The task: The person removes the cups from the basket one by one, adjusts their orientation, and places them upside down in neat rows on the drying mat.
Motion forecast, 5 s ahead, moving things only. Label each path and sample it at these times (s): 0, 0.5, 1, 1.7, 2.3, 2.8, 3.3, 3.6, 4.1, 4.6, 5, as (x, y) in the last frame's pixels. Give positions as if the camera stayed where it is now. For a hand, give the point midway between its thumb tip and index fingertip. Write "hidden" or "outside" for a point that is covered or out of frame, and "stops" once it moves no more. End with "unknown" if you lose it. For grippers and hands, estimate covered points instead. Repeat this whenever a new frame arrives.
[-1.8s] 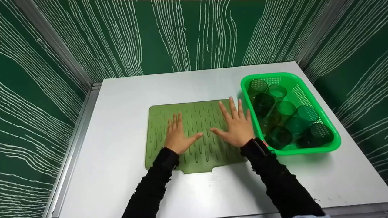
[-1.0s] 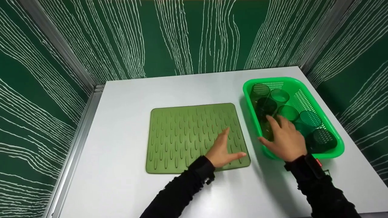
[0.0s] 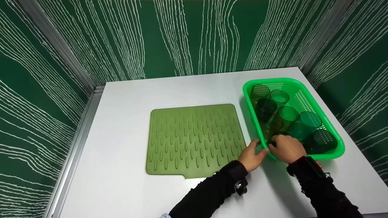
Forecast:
dark gray plastic cup: (276, 140) (276, 140) (277, 135) (264, 123) (243, 125) (233, 125) (223, 127) (213, 127) (188, 117) (169, 114) (167, 113)
left hand: (271, 143) (272, 142) (272, 143) (271, 146) (268, 150) (238, 127) (220, 123) (210, 117) (192, 107) (177, 106) (177, 106)
right hand: (279, 147) (282, 143) (288, 130) (277, 120) (257, 124) (247, 128) (235, 132) (232, 135) (234, 145) (232, 157) (232, 158)

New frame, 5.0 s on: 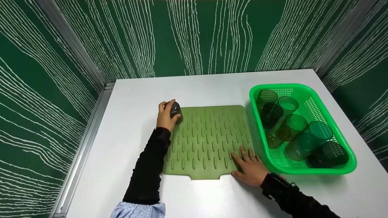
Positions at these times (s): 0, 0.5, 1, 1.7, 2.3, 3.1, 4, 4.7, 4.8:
amber translucent cup: (277, 137) (277, 137) (277, 137) (277, 137) (277, 137) (277, 139) (277, 130) (251, 126) (248, 129)
left hand: (185, 106) (185, 106) (186, 106) (225, 116) (261, 142) (281, 153) (281, 153) (264, 150) (253, 144)
right hand: (239, 161) (239, 162) (239, 161) (254, 138) (278, 130) (280, 139) (283, 125) (260, 124) (256, 127)

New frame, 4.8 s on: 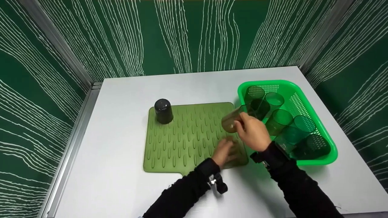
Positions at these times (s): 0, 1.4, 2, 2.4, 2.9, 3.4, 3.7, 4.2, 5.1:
amber translucent cup: (235, 121) (219, 129) (212, 113) (202, 105) (198, 109) stops
left hand: (241, 139) (217, 118) (217, 101) (213, 97) (210, 105) (206, 103) (206, 104) (207, 103) (218, 107)
right hand: (244, 122) (228, 136) (231, 144) (236, 154) (236, 156) (236, 156) (236, 156) (236, 156) (238, 142)

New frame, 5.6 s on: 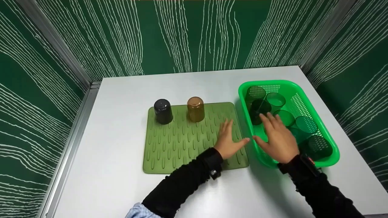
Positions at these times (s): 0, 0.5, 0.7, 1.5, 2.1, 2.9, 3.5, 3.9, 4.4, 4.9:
pinkish-gray translucent cup: (287, 142) (287, 142) (287, 142) (284, 142) (278, 131) (249, 130) (232, 136) (229, 137) (225, 132) (225, 120)
left hand: (247, 127) (260, 142) (262, 144) (263, 144) (267, 144) (251, 140) (231, 129) (226, 128) (224, 120) (227, 108)
right hand: (265, 125) (287, 125) (291, 135) (295, 139) (288, 125) (261, 130) (239, 142) (238, 146) (239, 146) (237, 154)

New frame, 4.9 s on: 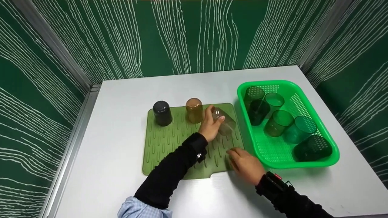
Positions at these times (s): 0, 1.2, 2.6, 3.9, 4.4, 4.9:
pinkish-gray translucent cup: (223, 121) (230, 111) stops
left hand: (225, 109) (233, 105) (234, 112) (265, 142) (265, 142) unknown
right hand: (236, 155) (238, 164) (236, 163) (261, 113) (266, 109) (264, 115)

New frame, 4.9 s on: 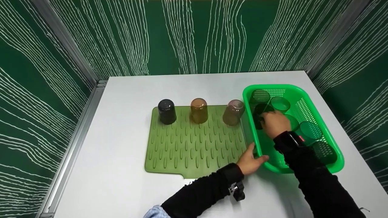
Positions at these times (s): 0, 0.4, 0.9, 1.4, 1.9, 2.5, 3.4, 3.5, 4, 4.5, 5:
black translucent cup: (261, 116) (263, 118) (265, 118) (270, 110) (253, 109) (227, 129) (211, 135) (208, 134) (182, 127) (171, 128) (167, 128)
right hand: (269, 119) (269, 122) (271, 118) (277, 108) (263, 113) (238, 134) (225, 146) (224, 146) (233, 151) (237, 155) (236, 156)

